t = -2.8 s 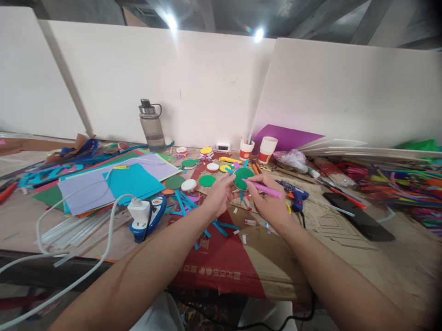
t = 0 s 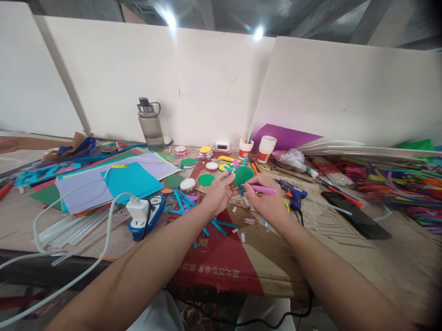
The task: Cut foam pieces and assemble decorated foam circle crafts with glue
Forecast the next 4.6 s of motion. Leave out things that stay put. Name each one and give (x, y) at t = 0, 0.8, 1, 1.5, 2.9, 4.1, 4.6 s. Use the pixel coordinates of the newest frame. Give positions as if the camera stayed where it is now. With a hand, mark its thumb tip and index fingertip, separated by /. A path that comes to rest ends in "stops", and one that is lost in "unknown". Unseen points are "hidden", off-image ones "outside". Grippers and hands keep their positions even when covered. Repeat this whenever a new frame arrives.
pink marker pen: (262, 189) (265, 187) (265, 187) (270, 186) (274, 182) (267, 185) (270, 184)
right hand: (247, 185)/(248, 190) (250, 182)/(250, 188) (251, 182)/(251, 188) (253, 182)/(253, 187) (258, 177)/(257, 182) (252, 180)/(253, 185) (254, 179)/(254, 183)

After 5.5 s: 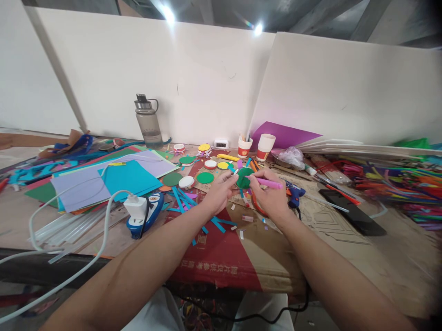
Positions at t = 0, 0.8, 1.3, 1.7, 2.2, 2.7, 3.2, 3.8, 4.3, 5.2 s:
green foam circle craft with blue and purple strips: (244, 178) (239, 174) (234, 169) (237, 171) (236, 171) (229, 168) (226, 168) (234, 173) stops
pink marker pen: (267, 183) (273, 181) (267, 176) (259, 183) (263, 181) (263, 178) (248, 195) stops
left hand: (242, 175)/(240, 177) (233, 170)/(234, 171) (227, 164)/(229, 167) (232, 165)/(232, 168) (230, 166)/(230, 169) (222, 162)/(223, 166) (220, 160)/(219, 163) (228, 165)/(228, 168) (239, 175)/(230, 164) (238, 184)/(232, 166)
right hand: (251, 177)/(252, 182) (256, 173)/(255, 178) (253, 172)/(249, 171) (243, 177)/(239, 178) (242, 177)/(241, 182) (251, 171)/(245, 172) (236, 195)/(243, 177) unknown

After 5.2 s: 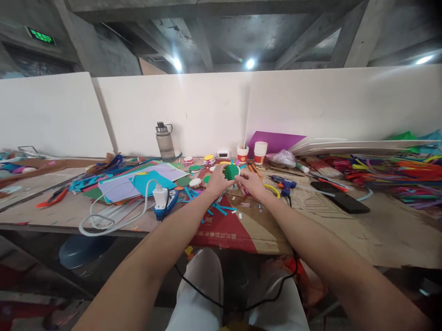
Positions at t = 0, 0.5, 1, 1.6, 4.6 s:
green foam circle craft with blue and purple strips: (231, 172) (231, 172) (228, 156) (201, 153) hidden
left hand: (236, 180)/(230, 166) (233, 179)/(228, 166) (233, 163)/(226, 153) (205, 159)/(199, 159) unknown
right hand: (234, 176)/(239, 182) (232, 179)/(236, 181) (238, 174)/(237, 173) (239, 172)/(236, 169) (236, 179)/(233, 176)

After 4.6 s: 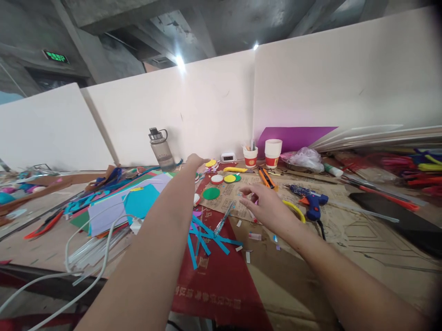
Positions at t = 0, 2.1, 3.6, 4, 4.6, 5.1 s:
right hand: (242, 198)/(238, 194) (240, 202)/(236, 193) (238, 211)/(232, 200) (239, 209)/(233, 199) (249, 188)/(241, 187) (259, 176)/(266, 191)

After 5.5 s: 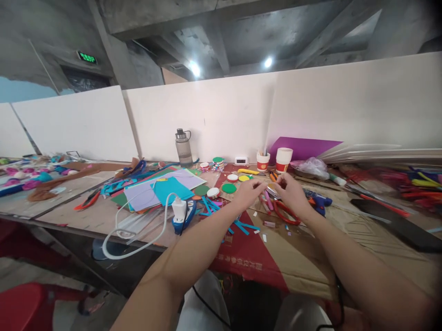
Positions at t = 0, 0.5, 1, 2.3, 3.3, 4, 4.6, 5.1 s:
pink marker pen: (268, 200) (268, 200) (268, 200) (268, 200) hidden (265, 195) (264, 183) (248, 173)
left hand: (267, 185)/(264, 193) (280, 194)/(278, 196) (231, 172)/(233, 172) (235, 165)/(237, 169) (226, 172)/(228, 173) (257, 188)/(255, 192) (265, 183)/(264, 190) (253, 169)/(251, 173)
right hand: (272, 183)/(278, 186) (276, 184)/(290, 192) (276, 184)/(289, 191) (262, 200)/(264, 203) (266, 209)/(267, 212) (270, 201)/(269, 203) (267, 192)/(266, 189) (267, 220)/(267, 216)

